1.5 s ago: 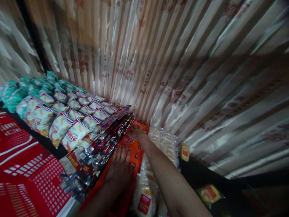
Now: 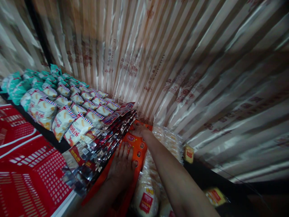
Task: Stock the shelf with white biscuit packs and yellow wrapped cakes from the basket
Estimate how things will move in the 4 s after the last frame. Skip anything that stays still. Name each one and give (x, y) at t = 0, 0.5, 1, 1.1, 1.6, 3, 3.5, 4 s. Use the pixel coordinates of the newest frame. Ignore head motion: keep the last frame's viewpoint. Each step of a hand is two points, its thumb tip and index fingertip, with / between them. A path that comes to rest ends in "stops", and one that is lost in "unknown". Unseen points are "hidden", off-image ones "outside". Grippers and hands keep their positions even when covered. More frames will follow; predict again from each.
left hand: (135, 161)/(132, 148) (135, 161)/(132, 148) (135, 161)/(132, 148) (135, 161)/(132, 148) (135, 161)/(132, 148) (134, 162)/(132, 148) (135, 197)/(139, 177) outside

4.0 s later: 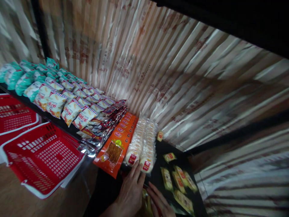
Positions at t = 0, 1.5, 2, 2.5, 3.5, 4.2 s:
yellow wrapped cake: (170, 157) (170, 157) (170, 157) (169, 158) (167, 143) (163, 137)
left hand: (139, 185)/(145, 174) (166, 141)/(165, 140) (165, 141)/(164, 139) (167, 160)/(166, 154) (169, 149)/(167, 145) (165, 142)/(165, 141)
right hand: (152, 203)/(146, 191) (161, 140)/(159, 135) (161, 140)/(160, 135) (184, 162)/(180, 156) (168, 148)/(170, 146) (163, 142)/(165, 140)

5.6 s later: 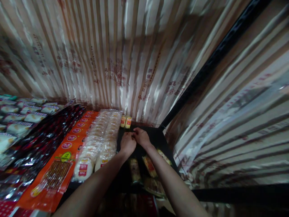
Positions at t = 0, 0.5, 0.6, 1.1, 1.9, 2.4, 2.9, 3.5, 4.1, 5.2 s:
yellow wrapped cake: (135, 171) (135, 171) (135, 176) (131, 151) (128, 131) (124, 125) stops
yellow wrapped cake: (154, 157) (154, 157) (154, 157) (154, 157) (154, 157) (154, 157) (154, 157) (154, 157) (154, 157) (148, 143)
left hand: (132, 138)/(134, 134) (128, 185)/(140, 169) (129, 184)/(140, 172) (131, 159)/(132, 153) (131, 144)/(129, 137) (127, 133)/(125, 129) (127, 132)/(125, 126) (127, 132)/(124, 127) (132, 141)/(132, 139) (140, 153)/(143, 147)
right hand: (134, 134)/(133, 131) (141, 160)/(135, 156) (141, 164)/(135, 161) (141, 163)/(135, 155) (129, 139)/(128, 138) (127, 131)/(125, 128) (127, 131)/(125, 129) (126, 132)/(125, 129) (137, 138)/(134, 134) (148, 146)/(150, 138)

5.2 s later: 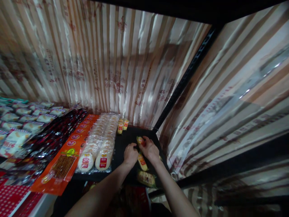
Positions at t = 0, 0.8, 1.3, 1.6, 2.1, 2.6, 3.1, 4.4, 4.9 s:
yellow wrapped cake: (141, 142) (127, 127) (127, 127) (127, 127) stops
yellow wrapped cake: (146, 178) (146, 178) (146, 178) (146, 178) (146, 178) (146, 178) (146, 178) (137, 175) (132, 156)
left hand: (134, 150)/(137, 145) (122, 133)/(124, 130) (123, 133)/(123, 130) (123, 133)/(123, 129) (123, 133)/(123, 130) (124, 136)/(125, 133) (126, 161)/(129, 157) (131, 174)/(131, 167) (126, 158)/(126, 159)
right hand: (141, 144)/(144, 138) (126, 129)/(130, 125) (126, 128)/(131, 124) (125, 128)/(129, 124) (125, 129)/(130, 125) (128, 130)/(130, 127) (142, 150)/(139, 146) (144, 168)/(140, 173) (130, 161)/(131, 160)

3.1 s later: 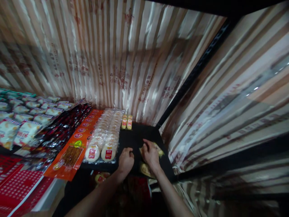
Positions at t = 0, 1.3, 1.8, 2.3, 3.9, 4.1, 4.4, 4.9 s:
yellow wrapped cake: (147, 171) (141, 167) (136, 149) (128, 131) (124, 127) stops
yellow wrapped cake: (143, 153) (143, 153) (143, 153) (143, 153) (143, 153) (143, 153) (144, 156) (138, 146)
left hand: (130, 154)/(133, 150) (135, 166)/(135, 160) (131, 151)/(130, 152) (128, 143)/(124, 137) unknown
right hand: (146, 145)/(143, 141) (148, 161)/(144, 165) (135, 154)/(136, 153) (130, 134)/(129, 129) (136, 136)/(135, 131) (148, 148)/(146, 145) (147, 159)/(146, 154) (139, 150)/(140, 146)

